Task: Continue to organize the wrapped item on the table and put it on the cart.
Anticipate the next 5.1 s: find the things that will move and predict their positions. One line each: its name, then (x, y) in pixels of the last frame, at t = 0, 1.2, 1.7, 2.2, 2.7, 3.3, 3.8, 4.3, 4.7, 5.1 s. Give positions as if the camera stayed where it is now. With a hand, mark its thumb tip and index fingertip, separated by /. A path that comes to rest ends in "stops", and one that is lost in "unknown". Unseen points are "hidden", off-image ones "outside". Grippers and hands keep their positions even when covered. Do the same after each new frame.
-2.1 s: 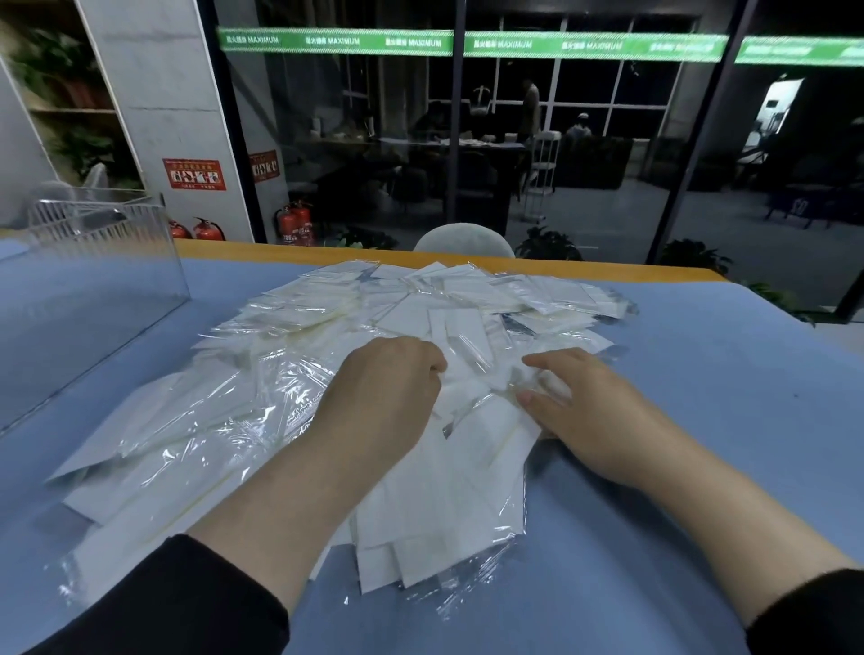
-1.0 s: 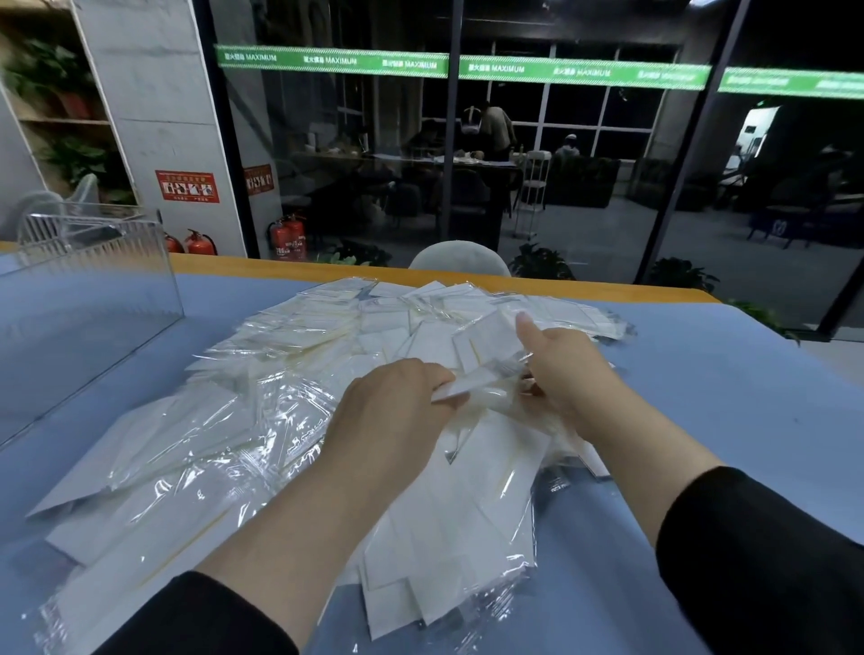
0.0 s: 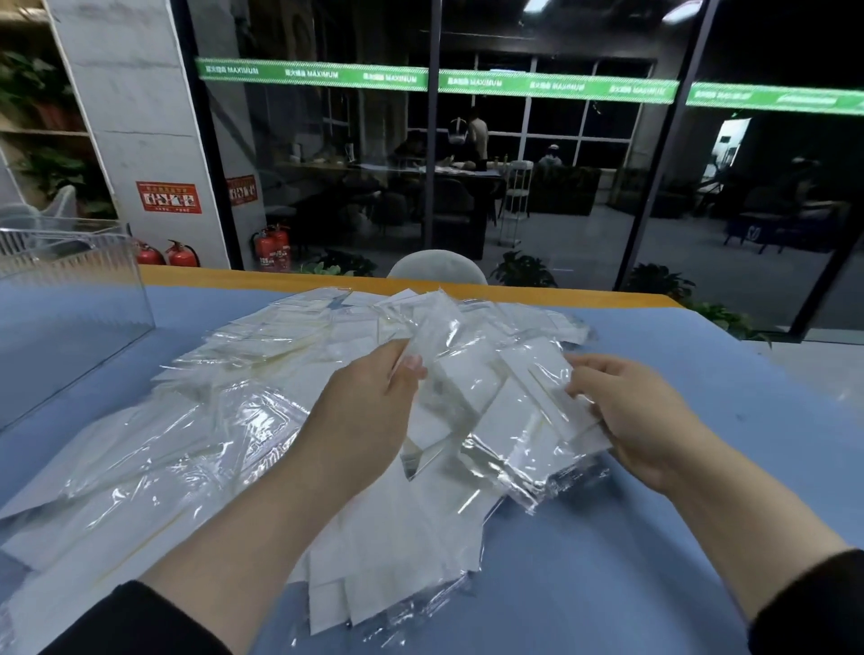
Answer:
stack of plastic-wrapped white packets: (520, 412) (508, 398) (513, 372) (505, 393) (573, 357) (516, 381) (690, 388) (761, 540) (789, 567) (782, 571)
left hand: (411, 348)/(432, 372) (499, 353)/(501, 350) (493, 319)/(493, 320) (479, 309)/(471, 333) (350, 292)/(359, 316) (509, 347)/(514, 341) (510, 256)/(535, 262) (714, 404)/(714, 449) (725, 449)/(722, 485) (744, 457)/(743, 496)
right hand: (568, 392)/(548, 386) (514, 382)/(510, 364) (524, 375)/(522, 353) (520, 389)/(522, 388) (581, 344)/(580, 338) (526, 356)/(516, 339) (698, 422)/(690, 345) (757, 581)/(794, 524) (814, 607)/(831, 484) (774, 593)/(820, 501)

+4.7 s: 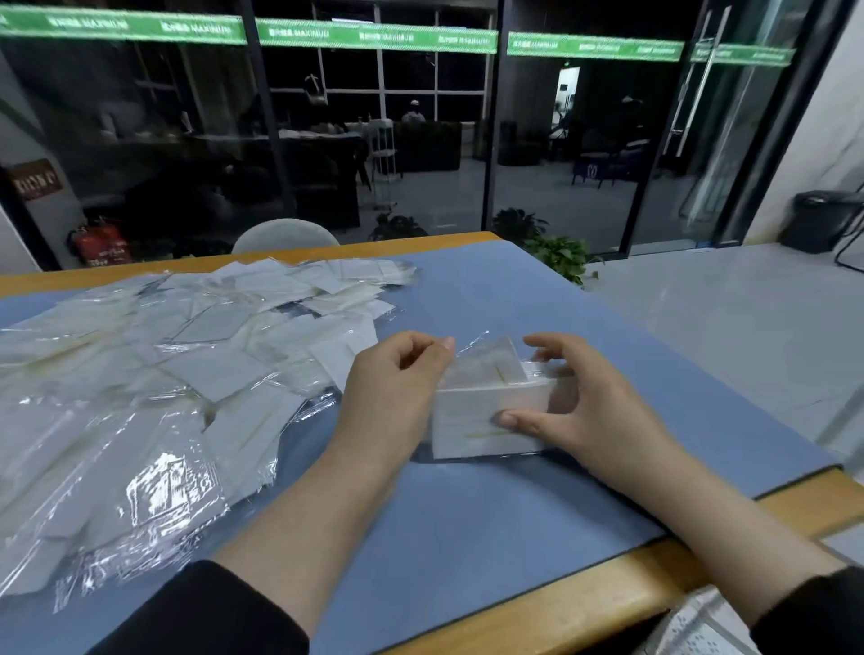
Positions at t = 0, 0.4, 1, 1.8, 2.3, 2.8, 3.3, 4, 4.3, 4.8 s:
stack of plastic-wrapped white packets: (493, 405) (485, 409) (485, 396) (485, 400) (317, 290) outside outside outside (131, 347) (223, 317)
left hand: (447, 334)/(451, 361) (454, 335)/(457, 364) (431, 299)/(420, 360) (446, 341)/(460, 348) (342, 284)/(355, 285) outside outside (17, 304)/(24, 309) (106, 294)/(150, 309) (229, 303)/(232, 297)
right hand: (502, 426)/(520, 341) (488, 427)/(503, 353) (494, 409)/(504, 363) (498, 409)/(485, 364) (349, 324)/(349, 276) (196, 454)/(87, 405) (156, 459)/(95, 443) (237, 305)/(221, 316) (201, 343)/(191, 356) (222, 347)/(225, 308)

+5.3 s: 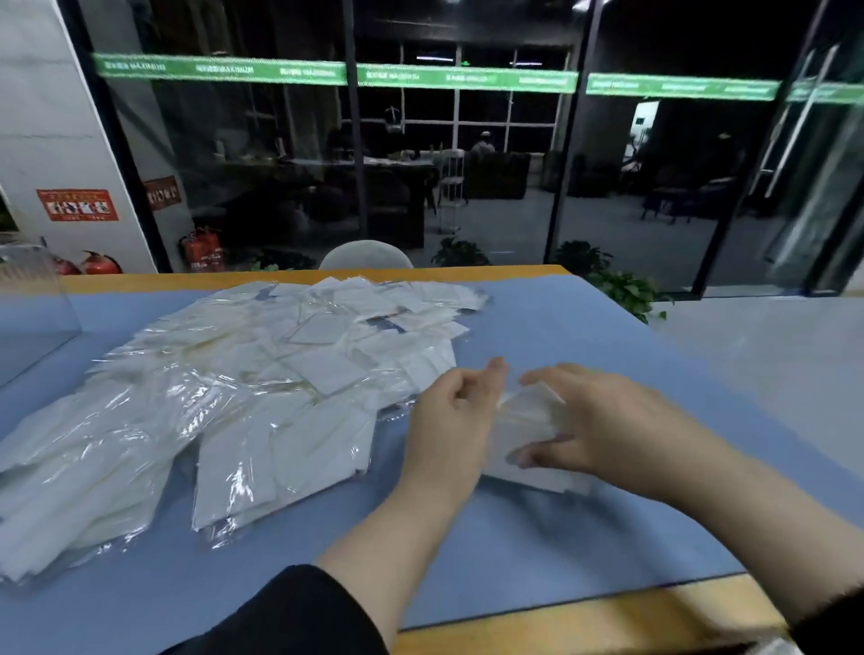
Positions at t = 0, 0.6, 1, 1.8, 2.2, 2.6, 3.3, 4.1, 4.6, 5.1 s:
stack of plastic-wrapped white packets: (527, 435) (550, 449) (534, 426) (273, 314) (284, 310) (269, 312) (259, 309) (311, 329) (344, 352) (347, 343)
left hand: (503, 347)/(499, 395) (507, 372)/(510, 383) (518, 370)/(485, 347) (284, 296)/(281, 294) (294, 299)/(286, 294) (278, 293)/(268, 288) (269, 287)/(257, 283) (327, 309)/(316, 299) (355, 325)/(353, 312) (355, 318)/(356, 313)
right hand: (510, 461)/(516, 387) (538, 463)/(546, 381) (541, 439)/(542, 389) (369, 351)/(369, 319) (350, 305)/(334, 303) (389, 393)/(374, 333) (421, 286)/(399, 289) (494, 268)/(492, 276) (414, 315)/(410, 319) (434, 290)/(423, 278)

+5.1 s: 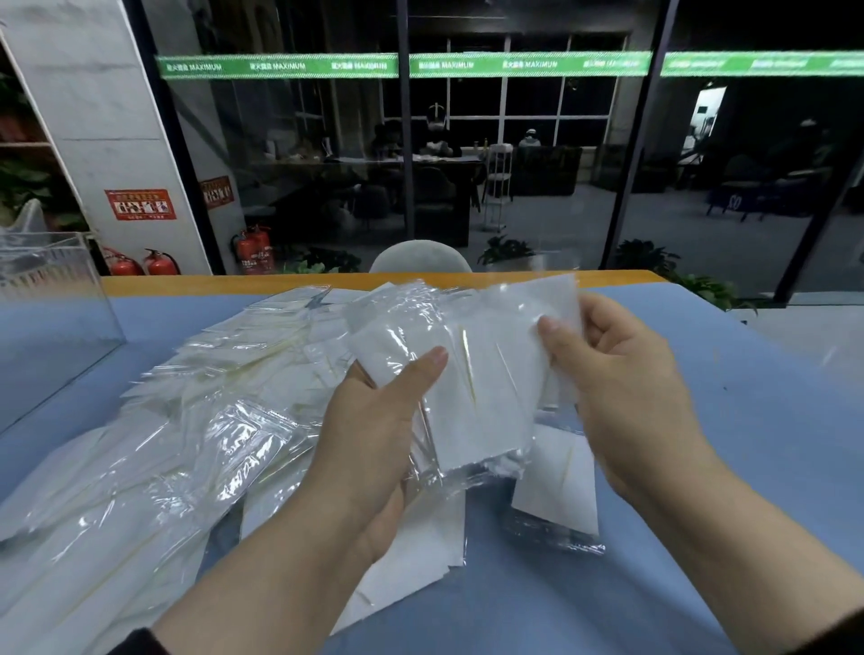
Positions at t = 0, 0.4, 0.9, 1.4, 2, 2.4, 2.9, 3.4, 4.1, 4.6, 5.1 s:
stack of plastic-wrapped white packets: (432, 385) (412, 375) (420, 379) (426, 380) (415, 370) (413, 368) (395, 359) (374, 360) (438, 342) (814, 549) (819, 580)
single wrapped napkin packet: (558, 482) (558, 482) (558, 482) (558, 482) (558, 482) (557, 485) (548, 407) (528, 283) hidden hidden hidden
left hand: (446, 353)/(442, 342) (417, 341)/(408, 337) (440, 340)/(438, 331) (447, 338)/(445, 328) (423, 336)/(412, 325) (423, 333)/(408, 323) (403, 326)/(386, 316) (384, 319)/(364, 320) (462, 337)/(459, 323) (741, 414)/(726, 461) (697, 454)/(720, 485)
right hand: (551, 314)/(535, 297) (591, 282)/(579, 269) (550, 309)/(542, 301) (571, 290)/(558, 330) (538, 459)/(551, 412) (553, 436)/(568, 428) (594, 345)/(593, 350) (585, 307)/(591, 266) (479, 365)/(476, 314) (779, 560)/(763, 474) (792, 583)/(802, 488)

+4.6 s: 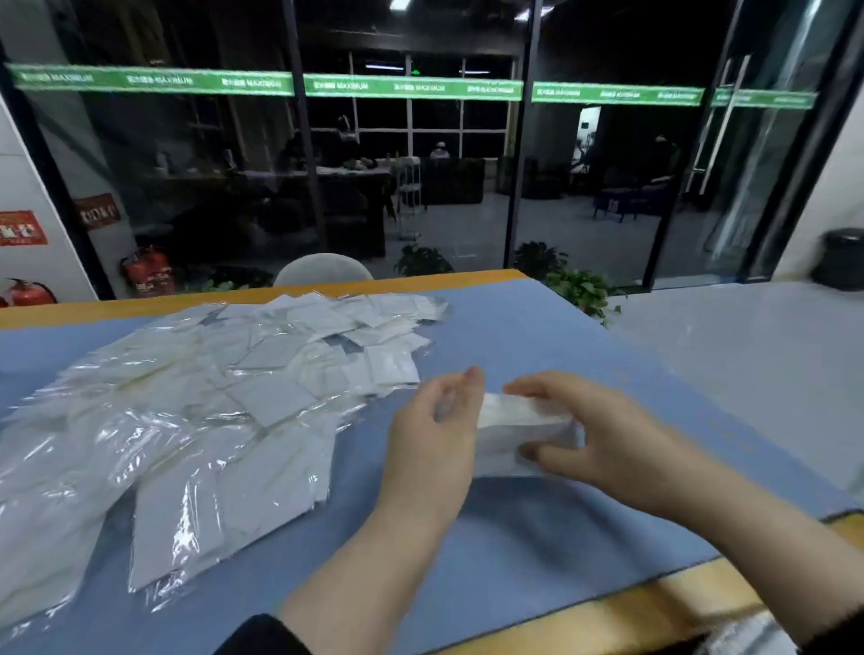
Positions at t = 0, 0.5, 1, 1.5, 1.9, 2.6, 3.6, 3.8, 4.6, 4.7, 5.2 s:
stack of plastic-wrapped white packets: (513, 432) (540, 458) (677, 446) outside outside outside outside hidden hidden hidden hidden
small stack of plastic-wrapped white packets: hidden hidden hidden hidden hidden hidden hidden hidden (332, 390) (332, 390) (312, 400)
left hand: (478, 359)/(487, 394) (486, 396)/(502, 415) (711, 507)/(665, 375) outside outside outside outside (717, 313)/(703, 285) (326, 402)/(312, 364) (327, 404)/(313, 358) (277, 404)/(291, 383)
right hand: (526, 453)/(506, 398) (542, 469)/(542, 407) (692, 465)/(667, 406) outside outside outside outside outside/(822, 280) (348, 426)/(343, 361) (342, 422)/(329, 356) (334, 418)/(315, 388)

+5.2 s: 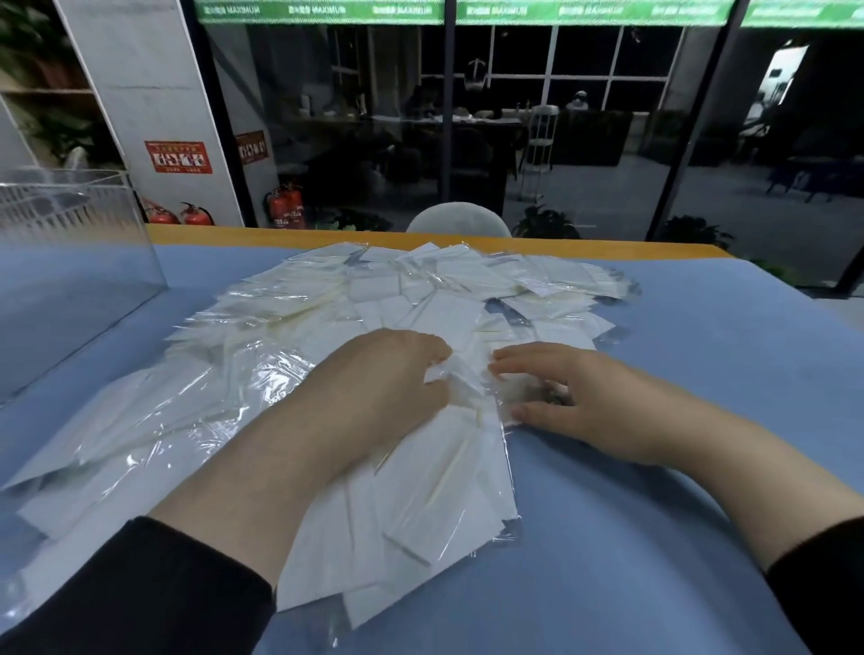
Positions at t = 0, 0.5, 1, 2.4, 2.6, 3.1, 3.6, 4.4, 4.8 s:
small stack of plastic-wrapped white packets: (479, 378) (478, 297) (487, 301) (479, 365) (491, 354) (479, 330) (501, 367) (418, 287) (418, 284)
left hand: (440, 377)/(453, 351) (431, 260)/(446, 282) (422, 248)/(429, 253) (408, 296)/(434, 297) (505, 290)/(477, 319) (410, 249)/(425, 272) (466, 302)/(475, 329) (408, 307)/(400, 306) (415, 306)/(431, 285)
right hand: (509, 409)/(484, 364) (514, 345)/(525, 256) (543, 306)/(543, 304) (503, 373)/(498, 349) (500, 373)/(514, 369) (520, 344)/(522, 347) (511, 379)/(505, 340) (447, 446)/(470, 379) (432, 452)/(437, 381)

